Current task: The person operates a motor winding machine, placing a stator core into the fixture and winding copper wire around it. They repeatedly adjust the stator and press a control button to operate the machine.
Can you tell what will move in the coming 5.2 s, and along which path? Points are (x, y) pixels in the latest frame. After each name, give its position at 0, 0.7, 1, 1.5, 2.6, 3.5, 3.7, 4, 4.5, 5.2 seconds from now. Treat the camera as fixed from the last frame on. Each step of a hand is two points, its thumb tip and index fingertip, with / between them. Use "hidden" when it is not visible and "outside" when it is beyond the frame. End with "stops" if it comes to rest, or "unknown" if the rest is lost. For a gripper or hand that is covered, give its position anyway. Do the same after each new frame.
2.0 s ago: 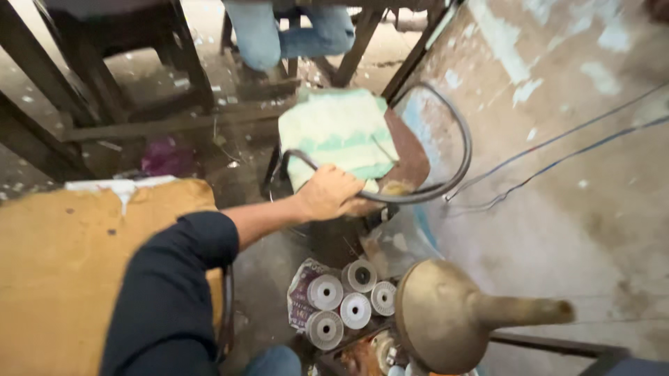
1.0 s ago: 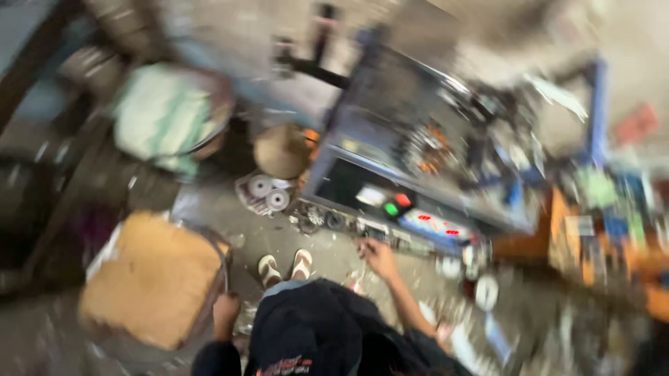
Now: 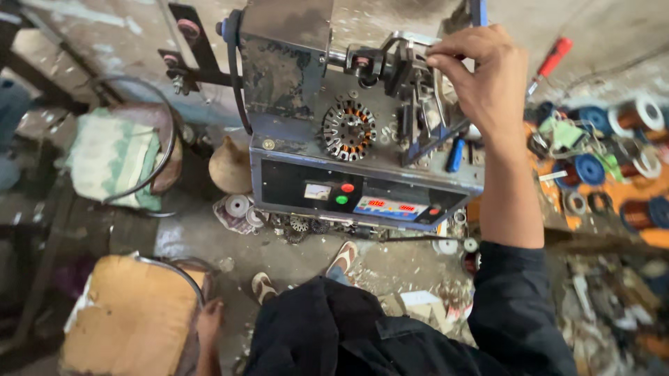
metal winding flyer arm with counterweight: (413, 40) (413, 40) (413, 40) (413, 40) (413, 40) (410, 48) (411, 53) (410, 55) (410, 53) (413, 45)
thin copper wire strand: (426, 56) (470, 69) (474, 60) (482, 44) hidden (487, 77) (487, 79) (486, 82) (486, 72) (477, 33)
left hand: (226, 293)/(224, 289) (437, 115)/(470, 79) (446, 82)/(457, 41) (303, 77)/(299, 66) (169, 101)/(152, 97) (424, 65)/(425, 52) (424, 59)/(422, 48) (428, 56)/(424, 45) (426, 55)/(426, 43) (422, 58)/(422, 40)
right hand: (434, 61)/(437, 46) (476, 62)/(486, 63) (485, 68)/(489, 67) (488, 41)/(500, 29) (517, 62)/(515, 67) (485, 88)/(495, 77) (486, 91)/(495, 80) (484, 95)/(493, 83) (483, 80)/(492, 68) (507, 34)/(507, 28)

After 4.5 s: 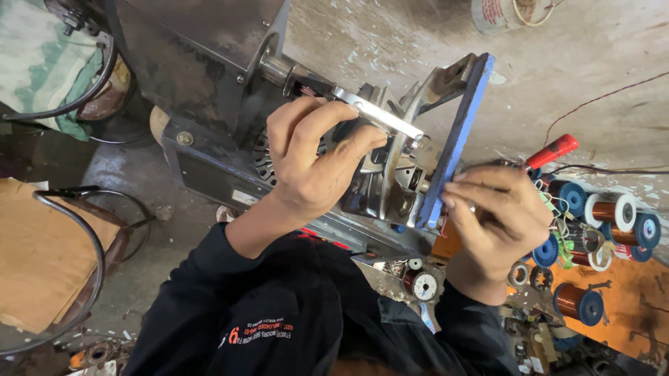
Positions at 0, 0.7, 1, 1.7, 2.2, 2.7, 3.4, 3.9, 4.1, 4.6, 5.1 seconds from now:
metal winding flyer arm with counterweight: (376, 111) (381, 104) (390, 104) (390, 104) (390, 104) (390, 104) (395, 76) (376, 9) (375, 4) (378, 11) (374, 18)
thin copper wire strand: (444, 188) (446, 140) (471, 164) (503, 196) (506, 180) hidden hidden (454, 180) (435, 188) (399, 202) hidden
left hand: (381, 133)/(378, 125) (374, 137)/(368, 125) (315, 138)/(309, 130) (155, 88)/(152, 78) (76, 16)/(87, 34) (76, 34)/(66, 39) (323, 132)/(313, 94) (316, 139)/(297, 102) (318, 135)/(300, 106) (325, 139)/(301, 108) (307, 131)/(289, 108)
right hand: (442, 189)/(457, 179) (484, 155)/(488, 147) (596, 176)/(596, 169) (507, 196)/(507, 181) (511, 190)/(508, 178) (538, 200)/(538, 188) (527, 247)/(528, 235) (465, 176)/(470, 169) (409, 192)/(406, 186) (398, 209)/(402, 201) (434, 199)/(420, 192)

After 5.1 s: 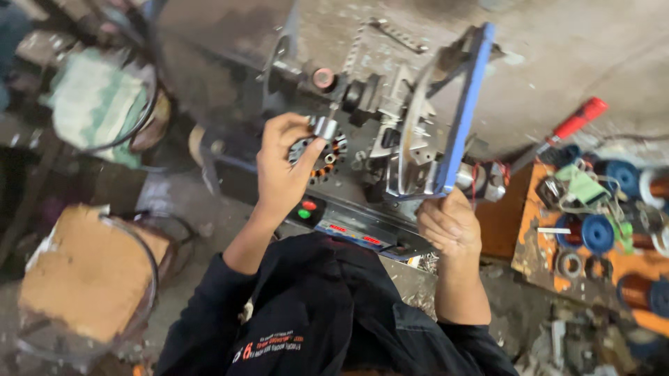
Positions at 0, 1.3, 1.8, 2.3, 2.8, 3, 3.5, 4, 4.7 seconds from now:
round stator core with copper coils and shaft: (320, 155) (315, 133) (319, 134) (286, 153) (295, 282) (329, 277) (427, 218) (437, 208) (426, 188)
metal winding flyer arm with counterweight: (378, 25) (360, 36) stops
left hand: (320, 138)/(302, 118) (290, 152)/(275, 132) (304, 148)/(294, 131) (270, 171)/(259, 148) (287, 298)/(281, 281) (328, 300)/(317, 280) (442, 249)/(423, 217) (460, 229)/(439, 197) (453, 207)/(438, 184)
right hand: (452, 197)/(436, 191) (498, 159)/(485, 171) (507, 161)/(491, 166) (465, 185)/(450, 177) (456, 186)/(442, 172) (464, 190)/(448, 174) (515, 197)/(502, 182) (513, 200)/(502, 185) (485, 236)/(477, 226)

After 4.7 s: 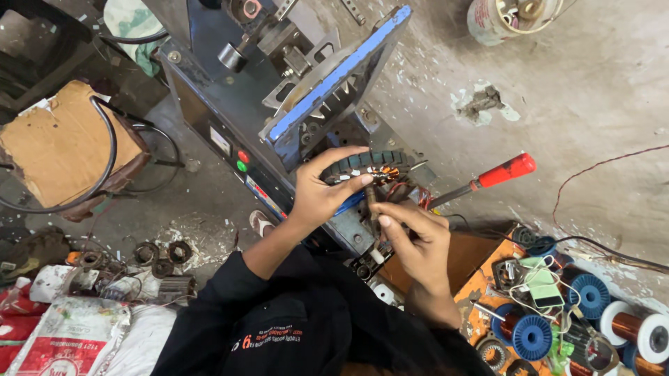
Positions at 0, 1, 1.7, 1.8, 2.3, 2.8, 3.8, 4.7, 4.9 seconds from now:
round stator core with copper coils and shaft: (368, 169) (377, 147) (376, 148) (378, 148) (387, 150) (391, 156) (389, 155) (389, 157) (382, 151)
left hand: (368, 181)/(363, 154) (378, 155)/(364, 131) (376, 155)/(368, 131) (376, 157)/(369, 132) (376, 159)/(377, 133) (355, 139)/(374, 129) (358, 133)/(375, 127) (357, 138)/(370, 124) (316, 193)/(329, 182)
right hand: (383, 217)/(379, 204) (408, 195)/(418, 195) (374, 156)/(388, 115) (378, 154)/(391, 117) (392, 150)/(416, 129) (382, 154)/(404, 131) (361, 146)/(383, 121) (363, 142)/(377, 115) (366, 132)/(385, 109)

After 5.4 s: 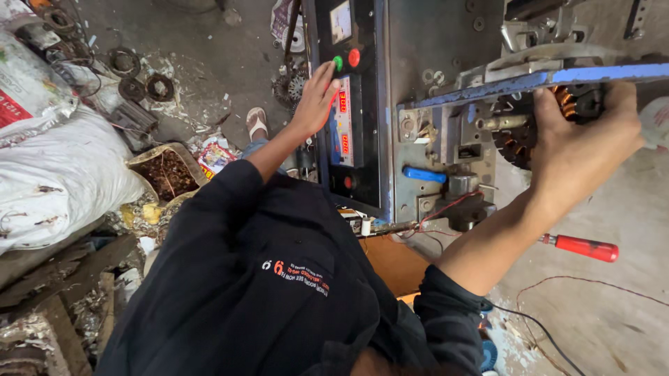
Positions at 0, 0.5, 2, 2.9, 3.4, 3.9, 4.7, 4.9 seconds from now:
round stator core with copper coils and shaft: (544, 123) (551, 121) (578, 93) (553, 110) (553, 118) (553, 115) (564, 102) (554, 116)
left hand: (335, 83)/(331, 62) (335, 68)/(336, 76) unknown
right hand: (542, 108)/(580, 95) (550, 99)/(596, 84) (570, 70)/(620, 47) (557, 83)/(599, 68) (561, 86)/(601, 64) (566, 84)/(604, 60) (560, 79)/(609, 46) (565, 89)/(608, 57)

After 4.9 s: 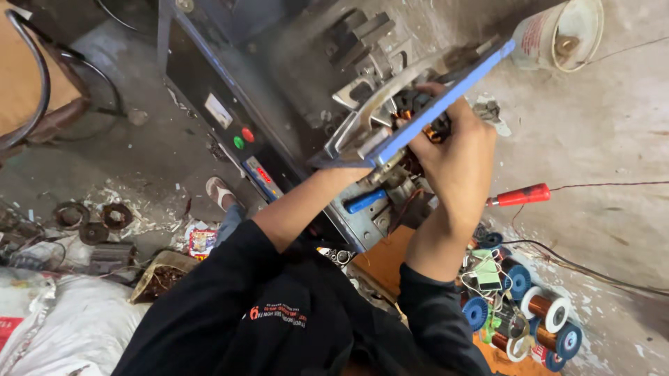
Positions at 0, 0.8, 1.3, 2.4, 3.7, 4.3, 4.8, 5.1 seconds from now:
round stator core with copper coils and shaft: (422, 125) (422, 136) (416, 133) (416, 148) (421, 147) (422, 144) (420, 147) (420, 142)
left hand: (378, 129)/(386, 115) (382, 130)/(390, 113) (372, 132)/(380, 113) (384, 133)/(392, 118) (381, 140)/(390, 119) (381, 138)/(395, 125) (370, 145)/(381, 115) (380, 134)/(390, 119)
right hand: (405, 126)/(423, 89) (405, 136)/(424, 99) (403, 131)/(425, 97) (391, 144)/(412, 112) (404, 145)/(421, 112) (402, 142)/(421, 111) (400, 141)/(417, 107) (400, 142)/(416, 106)

